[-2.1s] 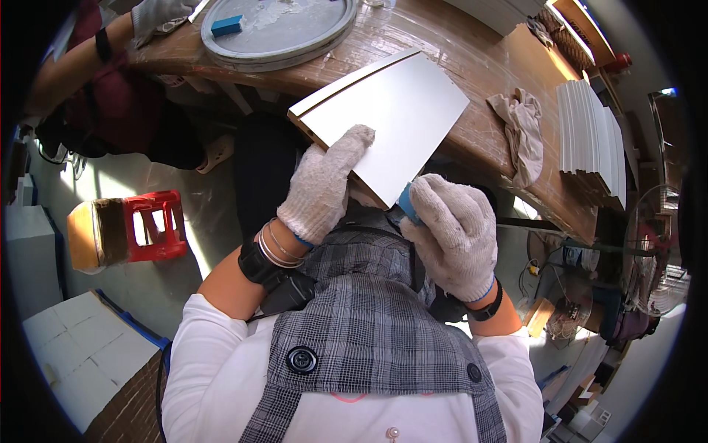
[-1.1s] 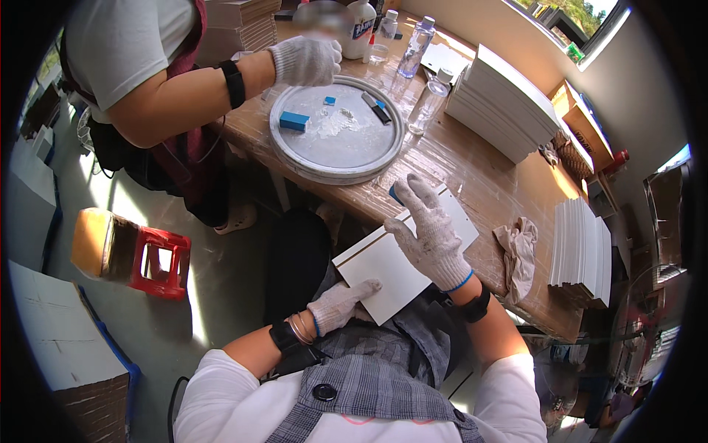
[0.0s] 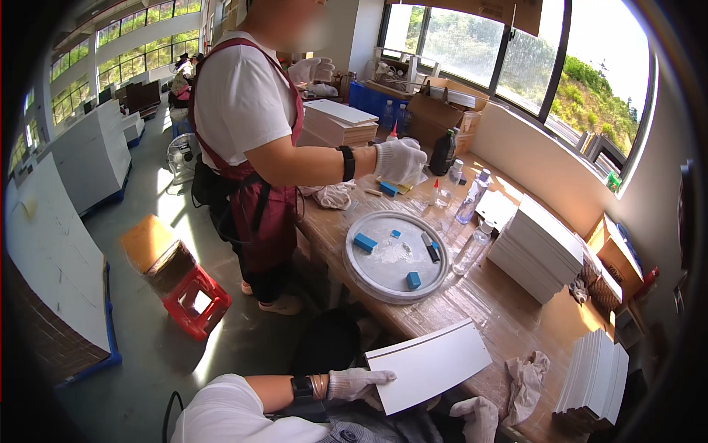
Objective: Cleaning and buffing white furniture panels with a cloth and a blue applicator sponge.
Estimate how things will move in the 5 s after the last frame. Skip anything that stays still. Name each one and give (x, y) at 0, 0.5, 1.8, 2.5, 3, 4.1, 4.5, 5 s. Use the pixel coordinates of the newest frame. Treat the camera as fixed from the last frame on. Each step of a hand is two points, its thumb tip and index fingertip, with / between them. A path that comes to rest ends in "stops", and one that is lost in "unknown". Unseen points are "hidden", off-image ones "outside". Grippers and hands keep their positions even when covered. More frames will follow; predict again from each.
white grooved panel: (429, 363) (482, 342) (464, 369) (600, 377) (604, 369) (598, 369) stops
left hand: (391, 374)/(398, 378) (446, 384)/(452, 384) (465, 329)/(458, 309) (451, 335)/(461, 309) unknown
right hand: (469, 405)/(455, 407) (425, 411)/(433, 395) outside/(446, 435) (600, 410)/(600, 404) (600, 396)/(605, 401) (536, 415)/(541, 412) (542, 390)/(551, 384) (535, 397)/(548, 389)

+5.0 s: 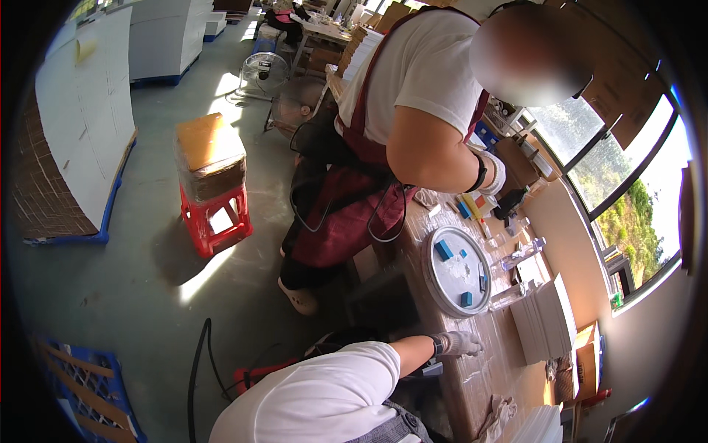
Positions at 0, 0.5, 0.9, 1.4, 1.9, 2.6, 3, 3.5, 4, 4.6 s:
left hand: (479, 349)/(482, 350) (472, 346)/(472, 346) (471, 344)/(462, 347) (461, 338)/(448, 345) (543, 412)/(532, 412) outside unknown
right hand: (485, 439)/(496, 437) outside outside/(482, 439) outside/(475, 441) outside unknown

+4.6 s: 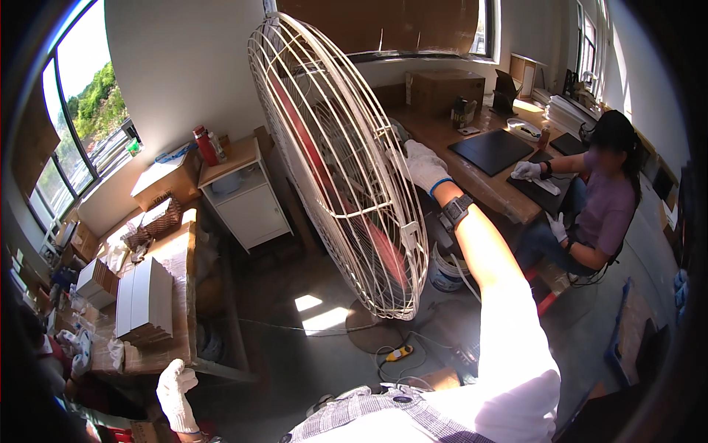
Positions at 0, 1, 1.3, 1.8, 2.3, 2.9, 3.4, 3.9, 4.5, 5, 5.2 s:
large pedestal fan with red blades: (337, 172) (352, 168) (358, 165) (344, 151) (349, 151) (364, 150) (360, 159) (359, 171) (206, 264) stops
left hand: (172, 373)/(177, 363) (182, 384)/(187, 376) (183, 390)/(188, 383) (173, 426)/(179, 419) (182, 417)/(187, 410) (190, 406)/(196, 401) (186, 409)/(192, 403) (190, 405)/(196, 399) (166, 425)/(172, 420) unknown
right hand: (390, 151)/(408, 150) (404, 167)/(416, 159) (382, 216)/(389, 211) (332, 231)/(338, 227) (346, 226)/(351, 227) (386, 222)/(389, 228) (417, 234)/(417, 244) (462, 252)/(459, 262) (447, 277)/(445, 290) (329, 374)/(329, 376) (263, 401)/(278, 400)

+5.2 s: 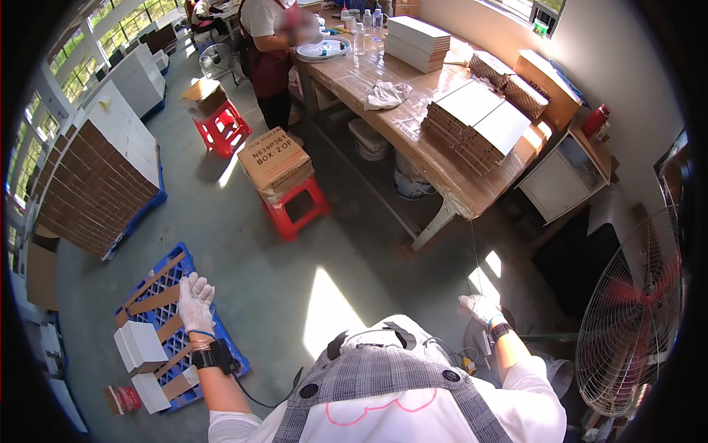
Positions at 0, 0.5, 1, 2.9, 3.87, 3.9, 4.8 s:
left hand: (181, 279)/(194, 275) (191, 238)/(203, 238) (301, 147)/(302, 153) (299, 100)/(297, 104) (299, 75)/(306, 73) (304, 75)/(310, 73) (343, 75)/(348, 68)
right hand: (462, 299)/(461, 309) (421, 262)/(419, 263) (420, 207)/(423, 214) (309, 151)/(304, 158) (340, 110)/(348, 119) (339, 102)/(346, 110) (435, 86)/(444, 89)

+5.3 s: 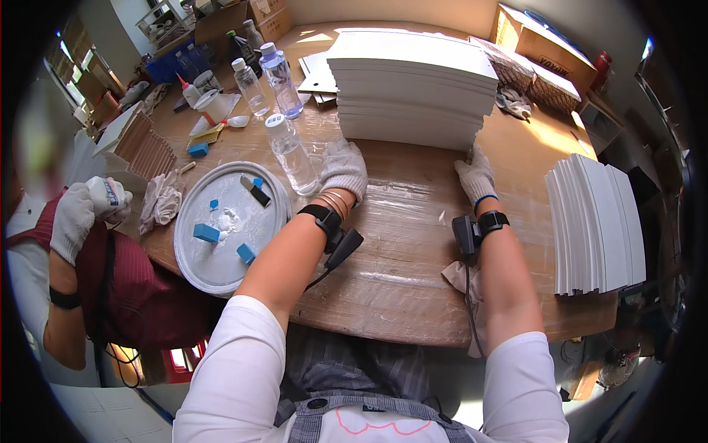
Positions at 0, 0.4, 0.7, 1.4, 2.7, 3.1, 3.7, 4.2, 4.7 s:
tall stack of white panels: (412, 91) (412, 91) (412, 91) (412, 91) (413, 99) (413, 116) (418, 136) stops
white grooved panel: (412, 49) (412, 49) (412, 49) (412, 49) (412, 49) (412, 49) (412, 49) (424, 100) (415, 185)
left hand: (355, 156)/(349, 143) (348, 164)/(346, 165) (289, 316)/(291, 310) (336, 329)/(341, 299) (368, 149)/(355, 138) (366, 183)/(350, 166) (337, 112)/(293, 86) (328, 117)/(305, 107) (286, 223)/(302, 212)
right hand: (459, 161)/(473, 146) (455, 162)/(472, 139) (457, 161)/(471, 137) (458, 158)/(469, 146) (466, 154)/(469, 142) (468, 181)/(468, 170) (523, 135)/(533, 112) (528, 140)/(529, 136) (537, 225)/(522, 218)

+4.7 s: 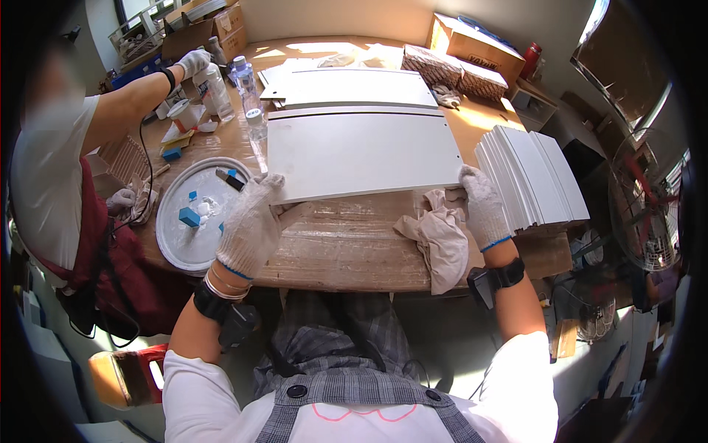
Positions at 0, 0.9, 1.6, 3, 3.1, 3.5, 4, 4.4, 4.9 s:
white grooved panel: (363, 152) (351, 278) (334, 286) (342, 274) (347, 275) (348, 274) (354, 280) (325, 289) (327, 289)
beige cloth: (438, 238) (446, 214) (311, 363) (399, 257) (397, 247) (402, 244) (339, 276) (319, 269) (413, 286)
left hand: (270, 182)/(280, 177) (297, 306)/(306, 302) (260, 302)/(299, 293) (296, 310)/(304, 296) (293, 307)/(299, 294) (288, 300)/(297, 293) (288, 293)/(309, 287) (267, 294)/(311, 289) (273, 291)/(306, 284)
right hand: (466, 175)/(453, 174) (474, 215)/(470, 194) (291, 354)/(268, 339) (387, 219)/(395, 213) (391, 215)/(396, 211) (388, 218)/(393, 213) (306, 287)/(298, 264) (305, 259)/(307, 233) (423, 286)/(414, 260)

